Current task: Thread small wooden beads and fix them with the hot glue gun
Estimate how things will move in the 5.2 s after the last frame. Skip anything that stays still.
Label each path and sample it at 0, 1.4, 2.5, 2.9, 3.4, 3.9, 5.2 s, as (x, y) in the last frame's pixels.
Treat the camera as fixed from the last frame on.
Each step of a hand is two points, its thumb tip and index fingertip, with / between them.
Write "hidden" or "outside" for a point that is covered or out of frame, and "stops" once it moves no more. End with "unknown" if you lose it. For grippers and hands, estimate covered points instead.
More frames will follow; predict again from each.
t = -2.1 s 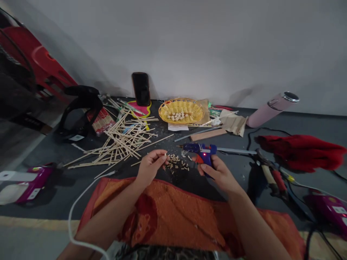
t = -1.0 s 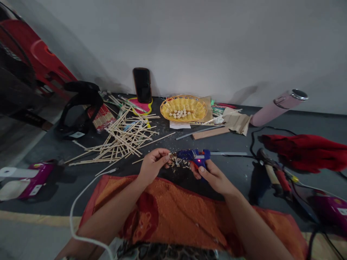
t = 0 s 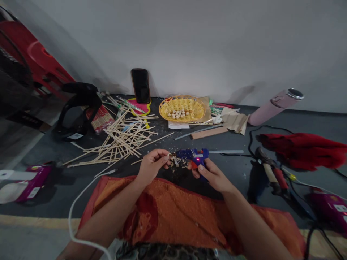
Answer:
blue hot glue gun: (196, 156) (218, 140) stops
small wooden bead assembly: (169, 155) (169, 155) (179, 165) (179, 165) (179, 166) (173, 159) (178, 166)
left hand: (169, 156)/(169, 154) (169, 158)/(169, 155) (178, 168)/(179, 165) (178, 168)/(180, 165) (178, 168)/(180, 166) (172, 160)/(173, 157) (178, 169)/(180, 167)
right hand: (199, 166)/(193, 164) (185, 161)/(183, 157) (182, 166)/(181, 167) (181, 167)/(180, 167) (181, 167)/(180, 168) (198, 155)/(194, 153) (184, 167)/(177, 167)

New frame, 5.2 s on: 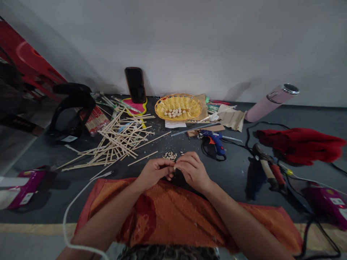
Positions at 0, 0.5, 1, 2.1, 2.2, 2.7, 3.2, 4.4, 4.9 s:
left hand: (174, 169)/(176, 166) (172, 167)/(175, 163) (172, 168)/(176, 166) (175, 173)/(175, 173) (175, 173)/(175, 173) (174, 170)/(174, 174) (174, 169)/(173, 174) (174, 174)/(172, 178) (170, 166)/(170, 169)
right hand: (181, 166)/(174, 167) (180, 166)/(177, 162) (177, 167)/(175, 167) (178, 174)/(174, 171) (178, 174)/(174, 171) (181, 173)/(174, 171) (181, 172)/(175, 169) (181, 175)/(173, 176) (216, 142)/(215, 137)

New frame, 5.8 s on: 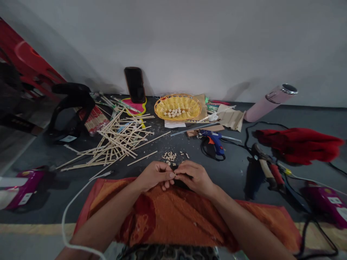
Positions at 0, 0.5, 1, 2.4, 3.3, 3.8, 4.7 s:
left hand: (175, 175)/(173, 179) (175, 175)/(175, 172) (175, 174)/(175, 176) (174, 171)/(175, 170) (176, 177)/(174, 179) (174, 170)/(177, 167) (173, 167)/(171, 176)
right hand: (177, 176)/(175, 173) (178, 176)/(175, 173) (177, 176)/(176, 176) (180, 175)/(176, 169) (178, 178)/(174, 175) (184, 172)/(179, 168) (180, 175)/(176, 170)

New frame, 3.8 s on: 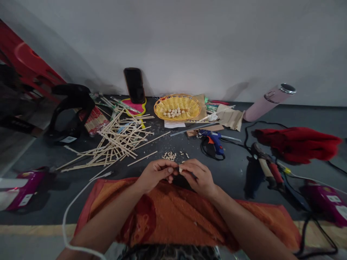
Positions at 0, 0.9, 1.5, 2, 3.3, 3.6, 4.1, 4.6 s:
blue hot glue gun: (213, 138) (213, 138) (213, 138) (213, 138) (213, 138) (213, 138) (213, 138) (220, 133)
small wooden bead assembly: (180, 170) (177, 171) (175, 171) (174, 172) hidden hidden (172, 165) (169, 160)
left hand: (174, 169)/(177, 167) (172, 167)/(171, 176) (177, 174)/(178, 174) (176, 175)/(177, 176) (170, 173)/(169, 167) (173, 171)/(172, 167) (171, 166)/(171, 167) (169, 162)/(171, 162)
right hand: (183, 171)/(179, 168) (180, 174)/(176, 170) (180, 175)/(174, 170) (179, 176)/(174, 172) (173, 169)/(168, 163) (175, 170)/(170, 166) (226, 150)/(227, 145) (218, 147)/(216, 142)

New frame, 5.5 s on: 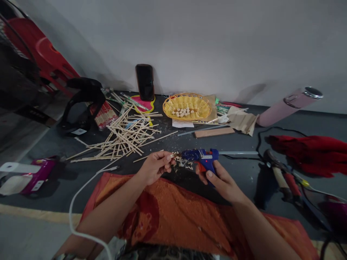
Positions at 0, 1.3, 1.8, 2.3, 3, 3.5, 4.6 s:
blue hot glue gun: (204, 157) (204, 157) (204, 157) (204, 157) (225, 144) (224, 135) (225, 136)
small wooden bead assembly: (172, 156) (172, 157) (173, 157) (172, 156) (173, 158) (170, 156) (181, 168)
left hand: (172, 157)/(174, 157) (171, 157)/(174, 158) (172, 158)/(174, 159) (171, 157)/(173, 158) (173, 159)/(175, 161) (170, 157)/(173, 158) (180, 168)/(182, 168)
right hand: (208, 171)/(201, 168) (207, 173)/(201, 169) (207, 172)/(202, 169) (208, 172)/(202, 168) (226, 153)/(225, 153) (228, 140)/(228, 138) (193, 167)/(191, 168)

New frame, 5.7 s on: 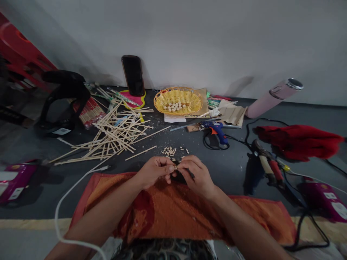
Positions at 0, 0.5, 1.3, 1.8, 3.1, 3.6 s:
right hand: (181, 169)/(178, 168) (181, 168)/(178, 169) (182, 174)/(176, 164) (180, 175)/(173, 168) (179, 173)/(175, 165) (224, 136)/(227, 131)

